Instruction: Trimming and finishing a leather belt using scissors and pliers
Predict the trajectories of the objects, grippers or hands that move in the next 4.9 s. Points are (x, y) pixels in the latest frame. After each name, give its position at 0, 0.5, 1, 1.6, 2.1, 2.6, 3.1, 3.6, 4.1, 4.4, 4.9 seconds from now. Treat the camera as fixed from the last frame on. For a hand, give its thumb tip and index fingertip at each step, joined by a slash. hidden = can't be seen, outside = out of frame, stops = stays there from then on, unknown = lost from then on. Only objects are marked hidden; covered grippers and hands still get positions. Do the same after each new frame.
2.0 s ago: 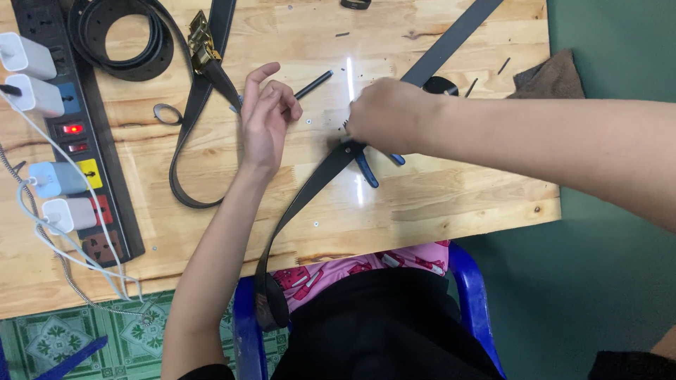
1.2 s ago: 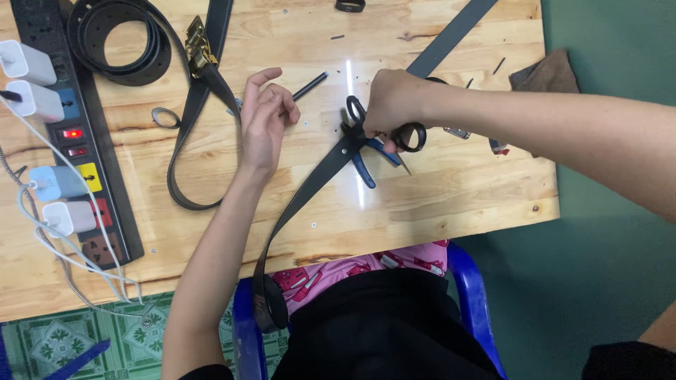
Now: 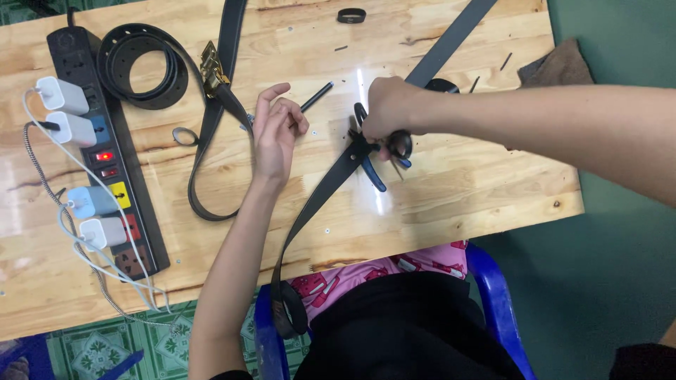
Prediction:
black-handled scissors: (382, 131) (387, 120) (392, 109) (386, 122) (380, 132) (377, 142) (408, 130) (395, 130) (381, 130) (397, 132) (464, 69)
black leather belt strap without buckle: (351, 159) (351, 159) (351, 159) (351, 159) (351, 159) (351, 159) (351, 159) (351, 159) (351, 159) (360, 145) (391, 113)
left hand: (285, 108)/(286, 86) (284, 108)/(286, 88) (279, 109)/(283, 88) (270, 105)/(284, 87) (267, 104)/(285, 84) (266, 104)/(285, 86) (266, 104)/(283, 86) (270, 103)/(287, 88) (321, 129)/(325, 132) (355, 166)/(349, 142) (357, 139)/(367, 131)
right hand: (372, 139)/(380, 145) (368, 138)/(366, 141) (382, 142)/(386, 144) (378, 151)/(383, 159) (373, 140)/(379, 136) (379, 148)/(375, 149) (382, 152)/(390, 160) (384, 139)/(386, 147) (385, 135)/(407, 140) (400, 139)/(404, 145) (456, 69)/(454, 53)

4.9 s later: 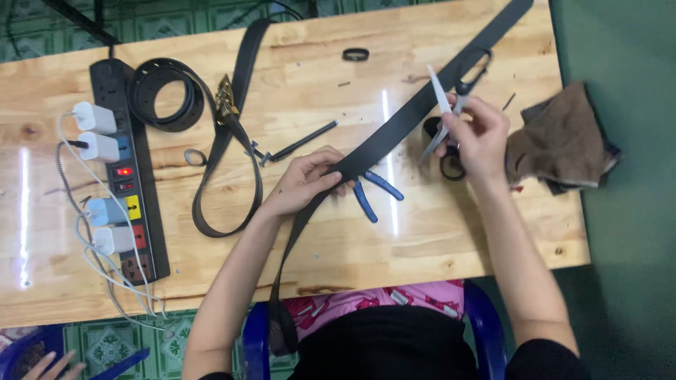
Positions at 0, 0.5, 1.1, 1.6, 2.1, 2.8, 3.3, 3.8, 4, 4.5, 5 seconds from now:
black-handled scissors: (454, 114) (426, 166) (397, 173) (395, 174) (392, 171) (397, 152) (389, 157) (392, 161) (390, 160) stops
black leather belt strap without buckle: (349, 167) (354, 150) (338, 152) (339, 156) (344, 161) (333, 157) (336, 150) stops
left hand: (345, 175)/(355, 167) (354, 150)/(354, 137) (351, 145)/(347, 132) (351, 147)/(349, 134) (354, 152)/(353, 139) (344, 147)/(342, 134) (346, 142)/(339, 140) (347, 142)/(339, 140) (347, 143)/(340, 138) (324, 150)/(341, 137) (338, 146)/(339, 130)
right hand: (446, 114)/(445, 98) (408, 160)/(403, 158) (390, 175)/(388, 164) (386, 174)/(385, 165) (389, 170)/(388, 164) (401, 156)/(395, 156) (396, 151)/(396, 154) (399, 153)/(395, 149) (395, 158)/(394, 145) (401, 153)/(400, 147) (393, 159)/(392, 161)

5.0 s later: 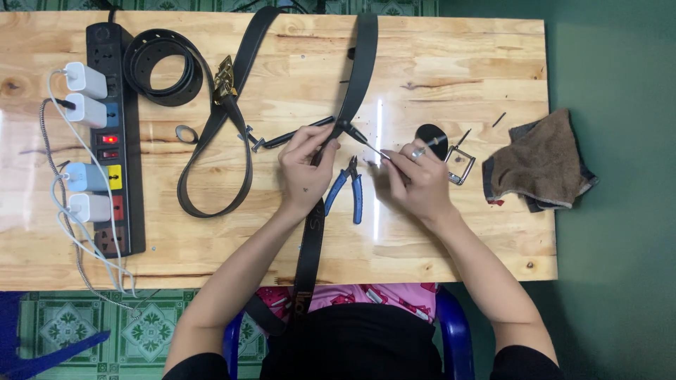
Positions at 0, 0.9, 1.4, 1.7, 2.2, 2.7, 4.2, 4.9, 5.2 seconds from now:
right hand: (385, 157)/(383, 159) (382, 165)/(377, 175) (388, 159)/(386, 160) (386, 163)/(384, 166) (390, 162)/(386, 171) (383, 162)/(378, 170) (379, 163)/(376, 162) (376, 164)/(373, 168) (379, 163)/(378, 159)

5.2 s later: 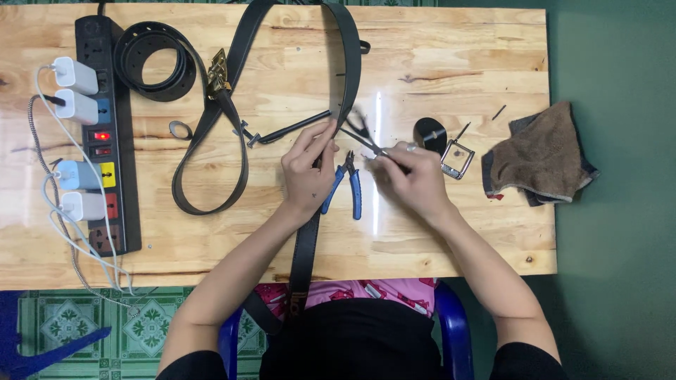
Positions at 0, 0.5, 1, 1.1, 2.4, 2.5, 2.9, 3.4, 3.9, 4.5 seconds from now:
black-handled scissors: (377, 150) (376, 155) (378, 153) (379, 156) (381, 148) (382, 151) (382, 159) (390, 162) (381, 152) (382, 154)
left hand: (329, 138)/(337, 120) (329, 140)/(336, 119) (328, 140)/(335, 119) (329, 141)/(336, 122) (328, 139)/(335, 120) (325, 141)/(335, 123) (326, 141)/(340, 125) (324, 154)/(346, 132) (327, 136)/(332, 114) (327, 141)/(335, 120)
right hand: (375, 159)/(374, 154) (372, 161)/(367, 163) (378, 160)/(372, 162) (380, 163)/(375, 165) (391, 153)/(380, 150) (388, 156)/(380, 155) (390, 160)/(386, 157) (397, 150)/(396, 134) (382, 167)/(404, 145) (385, 155)/(380, 150)

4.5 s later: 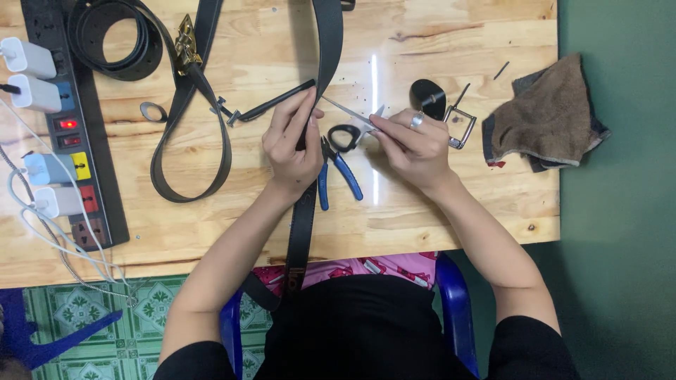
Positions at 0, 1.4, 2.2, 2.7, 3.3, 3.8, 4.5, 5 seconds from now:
black-handled scissors: (370, 126) (371, 118) (367, 135) (364, 130) (367, 125) (375, 123) (378, 114) (380, 119)
left hand: (308, 114)/(314, 89) (312, 118)/(324, 94) (314, 124)/(321, 97) (311, 110)/(314, 79) (316, 114)/(319, 82) (320, 120)/(321, 87) (323, 116)/(328, 87) (326, 132)/(327, 96)
right hand: (373, 126)/(367, 121) (384, 123)/(371, 122) (373, 126)/(371, 122) (372, 149)/(379, 128) (371, 123)/(368, 124) (383, 125)/(396, 113) (385, 114)/(379, 114) (389, 122)/(382, 128)

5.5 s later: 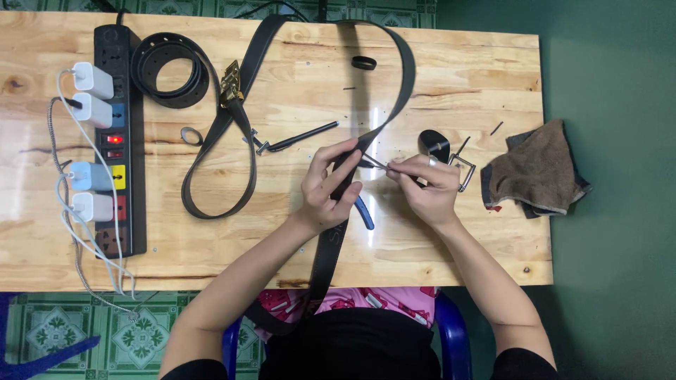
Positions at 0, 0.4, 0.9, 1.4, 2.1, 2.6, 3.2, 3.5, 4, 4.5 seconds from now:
black-handled scissors: (389, 168) (393, 177) (389, 170) (403, 181) (388, 182) (389, 184) (395, 186) (397, 182) (389, 184) (396, 181)
black leather belt strap without buckle: (355, 151) (359, 162) (349, 144) (361, 163) (349, 168) stops
left hand: (360, 181)/(359, 151) (365, 194)/(369, 167) (348, 157)/(358, 132) (360, 165)/(361, 145) (350, 163)/(349, 142) (354, 161)/(355, 150) stops
right hand: (387, 167)/(388, 168) (396, 172)/(394, 178) (397, 164)/(395, 155) (411, 185)/(396, 165) (408, 191)/(388, 192) (404, 191)/(384, 192) (403, 191)/(414, 169) (417, 190)/(429, 178) (398, 177)/(402, 180) (404, 187)/(397, 190)

